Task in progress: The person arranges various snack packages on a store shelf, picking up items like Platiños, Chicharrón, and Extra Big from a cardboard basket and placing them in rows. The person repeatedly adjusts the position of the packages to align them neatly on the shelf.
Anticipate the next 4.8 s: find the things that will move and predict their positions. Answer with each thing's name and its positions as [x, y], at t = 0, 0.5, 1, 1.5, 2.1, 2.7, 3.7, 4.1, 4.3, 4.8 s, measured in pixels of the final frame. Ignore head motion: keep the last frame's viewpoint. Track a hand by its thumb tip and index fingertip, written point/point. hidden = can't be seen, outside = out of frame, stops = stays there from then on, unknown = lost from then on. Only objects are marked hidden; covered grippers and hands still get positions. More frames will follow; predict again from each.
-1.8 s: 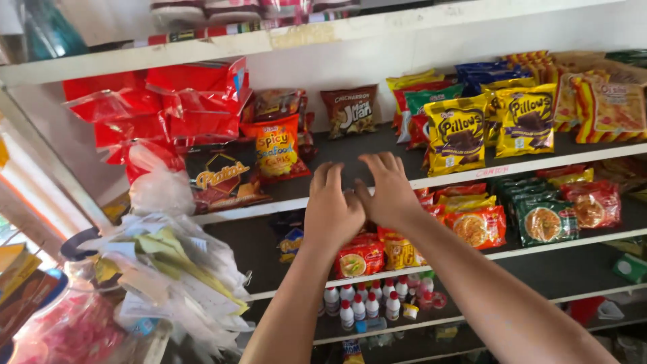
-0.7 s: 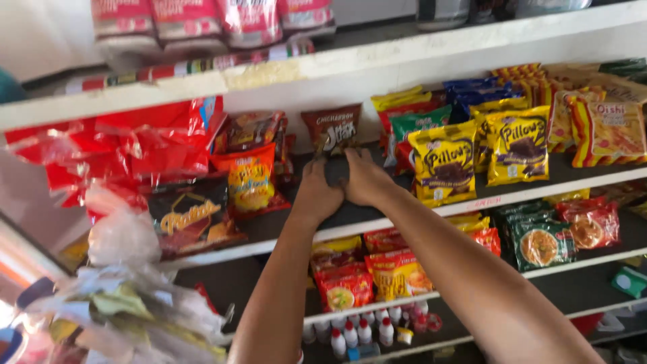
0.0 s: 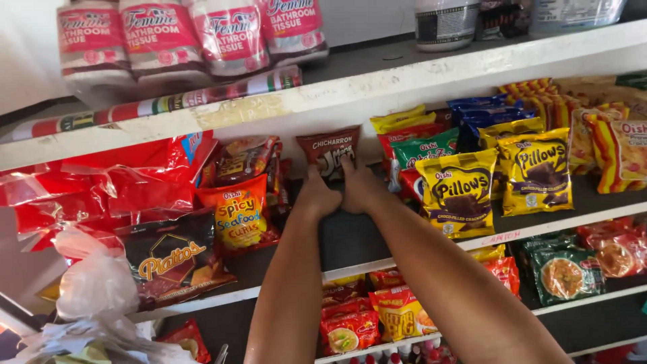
brown Chicharron Mang Juan bag: [330, 154] [334, 155] [336, 167] [339, 186] [293, 289] [290, 304] [287, 306] [274, 321] stops
yellow Xtra Big noodle pack: [403, 313] [403, 313] [403, 313] [403, 313] [403, 313] [403, 313] [403, 313] [403, 313] [403, 313] [438, 309]
left hand: [336, 191]/[313, 165] [341, 196]/[320, 163] [346, 220]/[326, 177] [353, 274]/[331, 220] outside/[259, 345] outside/[264, 338] outside/[269, 351] outside outside/[413, 358] [456, 343]/[418, 315]
right hand: [342, 199]/[345, 155] [348, 200]/[343, 159] [357, 211]/[349, 177] [369, 254]/[368, 207] outside/[294, 331] outside/[292, 326] outside/[300, 342] outside outside/[444, 348] [463, 333]/[482, 293]

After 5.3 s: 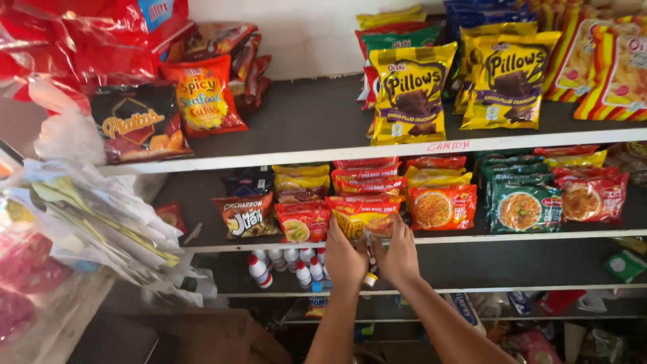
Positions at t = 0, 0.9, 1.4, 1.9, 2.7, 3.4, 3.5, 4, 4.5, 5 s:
yellow Xtra Big noodle pack: [364, 218] [331, 211] [283, 98] [285, 102] [293, 76] [303, 65] [303, 68] [305, 69] [306, 69] [297, 58]
left hand: [364, 237]/[331, 215] [312, 237]/[280, 216] [249, 126]/[216, 93] [261, 133]/[246, 103] [284, 105]/[265, 75] [290, 107]/[283, 63] [294, 107]/[283, 65] [292, 98]/[290, 77] [295, 102]/[293, 85] [282, 96]/[282, 75]
right hand: [372, 238]/[396, 211] [334, 236]/[371, 208] [279, 121]/[309, 83] [294, 127]/[300, 113] [296, 111]/[312, 76] [298, 103]/[320, 70] [298, 103]/[320, 72] [309, 104]/[306, 81] [309, 108]/[307, 86] [290, 95]/[291, 80]

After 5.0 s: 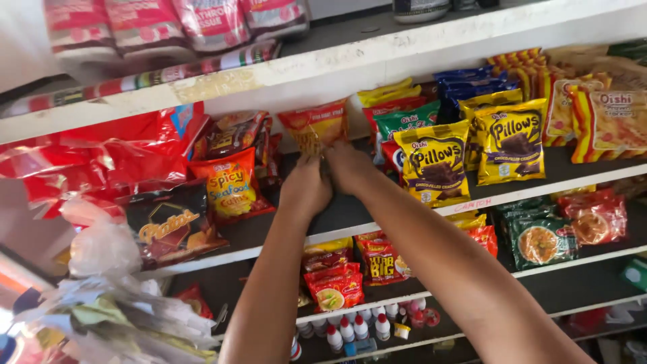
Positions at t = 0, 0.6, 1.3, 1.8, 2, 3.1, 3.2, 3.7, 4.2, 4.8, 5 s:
red Xtra Big noodle pack: [383, 260] [383, 260] [383, 260] [383, 260] [406, 257] [396, 305] [387, 301] [323, 216] [317, 175] [314, 149] [312, 147]
left hand: [325, 172]/[321, 152] [327, 225]/[316, 210] [346, 246]/[336, 222] [410, 310]/[397, 283] [417, 300]/[392, 272] outside/[374, 331] outside/[365, 335] [322, 293]/[293, 255] [314, 223]/[290, 190] [318, 198]/[291, 164] [319, 194]/[290, 165]
right hand: [328, 167]/[325, 154] [340, 219]/[342, 215] [360, 236]/[347, 212] [417, 298]/[421, 271] [418, 298]/[430, 266] [409, 357]/[421, 326] [403, 358]/[418, 323] [334, 273]/[350, 240] [317, 221]/[332, 184] [316, 199]/[324, 157] [316, 197]/[329, 161]

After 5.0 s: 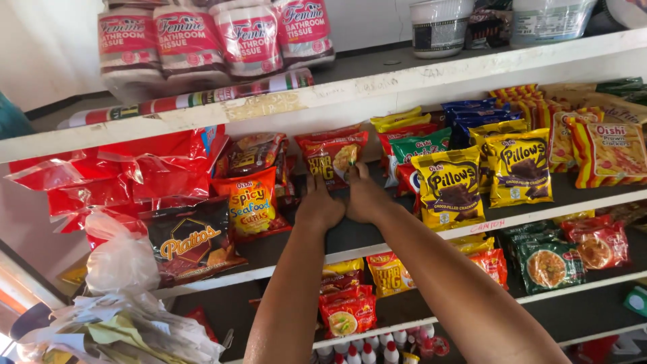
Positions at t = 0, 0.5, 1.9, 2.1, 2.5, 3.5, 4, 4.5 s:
yellow Xtra Big noodle pack: [391, 274] [391, 274] [391, 274] [391, 274] [391, 274] [415, 271] [417, 269] [421, 299]
left hand: [343, 199]/[314, 173] [343, 204]/[327, 185] [340, 197]/[333, 190] [353, 207]/[347, 207] [371, 253]/[359, 236] [425, 304]/[409, 283] [426, 303]/[405, 285] [433, 350]/[409, 324]
right hand: [341, 202]/[352, 169] [349, 203]/[345, 181] [350, 198]/[350, 185] [357, 204]/[361, 201] [379, 249]/[380, 236] [429, 306]/[435, 279] [426, 305]/[437, 279] [445, 356]/[453, 311]

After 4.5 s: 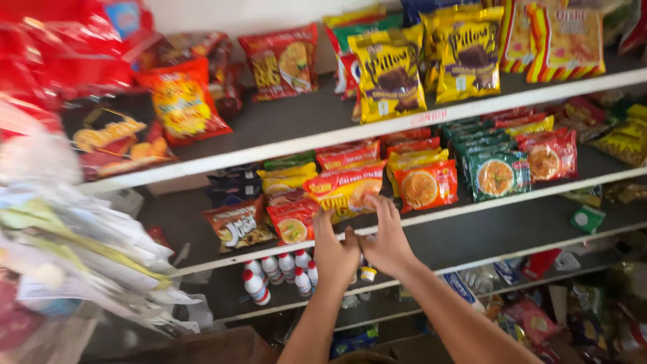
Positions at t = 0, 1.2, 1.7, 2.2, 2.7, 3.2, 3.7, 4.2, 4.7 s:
yellow Xtra Big noodle pack: [346, 192] [275, 73] [276, 76] [274, 78] [275, 78] [273, 66] stops
yellow Xtra Big noodle pack: [349, 158] [349, 158] [349, 158] [349, 158] [349, 158] [349, 158] [349, 158] [350, 172] [357, 173]
left hand: [350, 230]/[332, 210] [270, 103]/[245, 82] [277, 111]/[248, 87] [269, 113]/[254, 86] [263, 100]/[259, 89] [286, 134]/[280, 117] [355, 204]/[345, 195] [360, 205]/[335, 185] [362, 205]/[338, 183]
right hand: [359, 234]/[369, 197] [276, 111]/[292, 69] [283, 119]/[294, 70] [278, 118]/[281, 81] [283, 106]/[280, 80] [301, 130]/[292, 111] [365, 196]/[364, 186] [363, 203]/[366, 188] [366, 203]/[370, 186]

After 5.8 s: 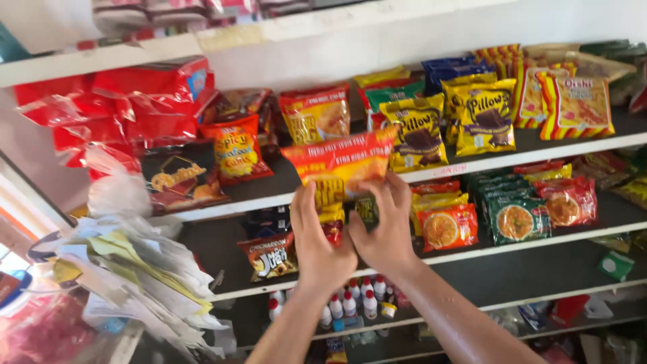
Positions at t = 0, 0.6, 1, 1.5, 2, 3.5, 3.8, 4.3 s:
yellow Xtra Big noodle pack: [342, 169] [306, 116] [307, 119] [307, 123] [314, 121] [323, 123] stops
left hand: [346, 223]/[309, 183] [304, 152]/[302, 124] [309, 148]/[296, 124] [309, 157]/[291, 136] [317, 154]/[308, 146] [361, 223]/[357, 207] [385, 231]/[379, 216] [389, 222]/[374, 209]
right hand: [357, 216]/[362, 186] [316, 148]/[320, 123] [315, 152]/[320, 126] [319, 154]/[319, 129] [321, 155]/[324, 130] [377, 216]/[371, 204] [395, 229]/[392, 217] [397, 223]/[398, 208]

